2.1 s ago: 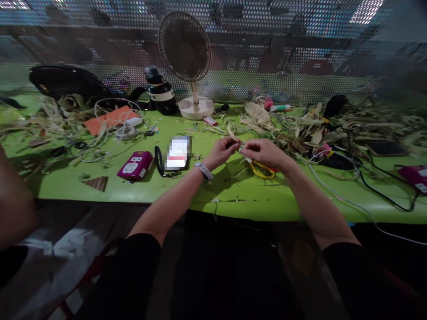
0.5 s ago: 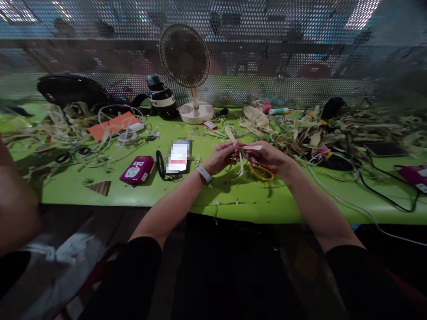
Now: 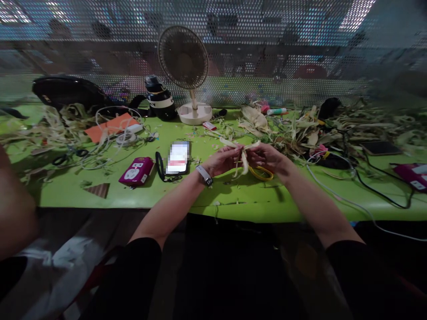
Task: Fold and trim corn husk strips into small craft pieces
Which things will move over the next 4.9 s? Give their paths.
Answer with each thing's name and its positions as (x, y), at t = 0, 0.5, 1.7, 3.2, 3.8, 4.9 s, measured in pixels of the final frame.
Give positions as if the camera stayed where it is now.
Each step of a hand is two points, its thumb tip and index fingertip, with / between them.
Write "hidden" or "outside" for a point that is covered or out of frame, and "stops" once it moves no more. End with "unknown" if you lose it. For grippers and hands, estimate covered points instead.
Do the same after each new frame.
knotted pale corn husk strip: (243, 151) (242, 150) (233, 141) (238, 144) (239, 143) (234, 141)
left hand: (242, 150)/(243, 149) (242, 149)/(244, 148) (235, 145)/(233, 139) (241, 152)/(239, 146) (242, 148)/(236, 143) (235, 142)/(231, 139)
right hand: (247, 151)/(257, 154) (247, 146)/(249, 151) (238, 146)/(238, 146) (240, 143)/(242, 147) (240, 141)/(241, 145) (239, 146)/(241, 149)

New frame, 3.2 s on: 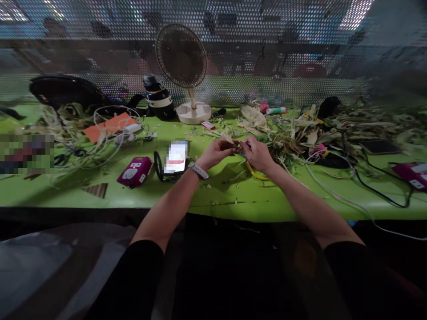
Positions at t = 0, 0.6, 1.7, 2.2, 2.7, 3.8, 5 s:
left hand: (240, 152)/(238, 145) (241, 148)/(235, 143) (234, 141)/(230, 139) (237, 146)/(234, 145) (236, 147)/(235, 144) (232, 143)/(228, 138) (233, 145)/(231, 143)

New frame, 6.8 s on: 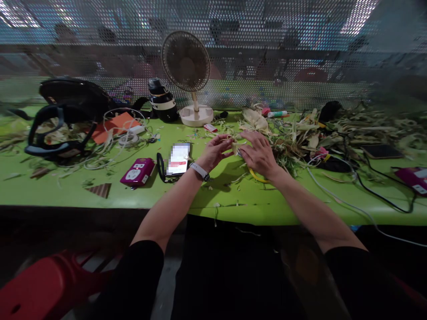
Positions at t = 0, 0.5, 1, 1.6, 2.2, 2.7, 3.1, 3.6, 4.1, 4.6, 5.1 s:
left hand: (233, 141)/(228, 138) (234, 143)/(228, 141) (236, 145)/(229, 141) (238, 145)/(229, 142) (241, 150)/(236, 145) (242, 148)/(236, 146) (242, 147)/(237, 145) (238, 142)/(233, 143) (238, 142)/(234, 143) (240, 144)/(235, 145) (237, 146)/(232, 145)
right hand: (240, 151)/(236, 148) (240, 151)/(235, 149) (242, 148)/(237, 147) (242, 147)/(239, 147) (242, 148)/(241, 147) (244, 147)/(243, 145) (241, 148)/(242, 144) (240, 149)/(242, 144) (240, 152)/(235, 152) (243, 144)/(246, 148) (246, 137)/(243, 144)

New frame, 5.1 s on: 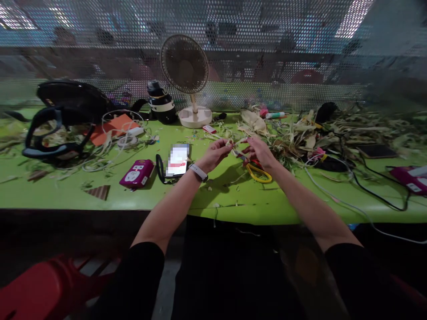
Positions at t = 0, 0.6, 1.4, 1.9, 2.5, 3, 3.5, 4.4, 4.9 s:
knotted pale corn husk strip: (233, 145) (236, 147) (238, 149) (237, 149) (240, 149) (243, 159) (241, 153) (245, 156) (239, 151)
left hand: (236, 147)/(230, 146) (240, 149)/(233, 146) (237, 154)/(236, 152) (236, 156)/(236, 152) (244, 161)/(238, 151) (247, 169)/(247, 163) (243, 151)/(241, 152) (249, 157)/(245, 160) (243, 149)/(237, 152)
right hand: (244, 138)/(242, 145) (241, 147)/(241, 147) (239, 151)/(244, 154) (239, 150)/(246, 144) (241, 147)/(242, 149) (240, 147)/(241, 149) (244, 138)/(248, 150) (240, 139)/(247, 148) (237, 145)/(245, 154)

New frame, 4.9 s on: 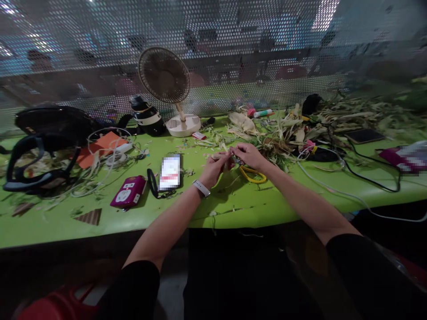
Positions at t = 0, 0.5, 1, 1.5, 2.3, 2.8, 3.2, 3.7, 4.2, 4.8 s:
left hand: (233, 152)/(229, 156) (226, 148)/(222, 152) (225, 149)/(221, 149) (235, 162)/(235, 164) (242, 171)/(235, 175) (232, 153)/(233, 154) (227, 150)/(225, 148) (225, 148)/(224, 149) (231, 152)/(228, 152) (236, 158)/(228, 153)
right hand: (227, 149)/(237, 156) (228, 144)/(235, 157) (224, 161)/(231, 166) (228, 147)/(239, 160) (225, 157)/(226, 160) (245, 129)/(244, 134) (223, 159)/(225, 164) (228, 160)/(234, 163) (231, 145)/(237, 153) (229, 148)/(237, 152)

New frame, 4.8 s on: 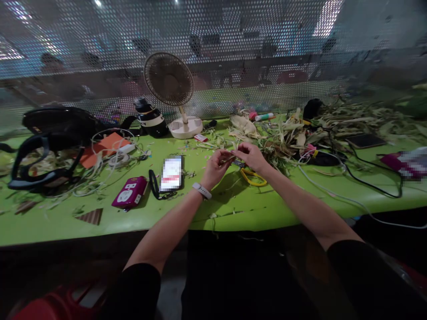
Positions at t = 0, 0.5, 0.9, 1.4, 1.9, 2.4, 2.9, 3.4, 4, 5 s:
knotted pale corn husk strip: (231, 154) (231, 156) (232, 162) (236, 166) (233, 161) (229, 153) (227, 153) (224, 149) (224, 152) (230, 160)
left hand: (237, 161)/(229, 156) (235, 157)/(234, 159) (235, 158)/(234, 161) (240, 168)/(237, 169) (235, 158)/(231, 163) (229, 150)/(231, 155) (232, 153)/(229, 156) (227, 150)/(225, 151) (228, 152)/(225, 154) (243, 169)/(238, 171)
right hand: (231, 151)/(239, 154) (230, 152)/(234, 154) (229, 154)/(233, 155) (227, 151)/(234, 157) (229, 154)/(238, 157) (242, 134)/(244, 150) (228, 151)/(239, 161) (223, 155)/(226, 163) (222, 163)/(230, 167) (233, 157)/(228, 154)

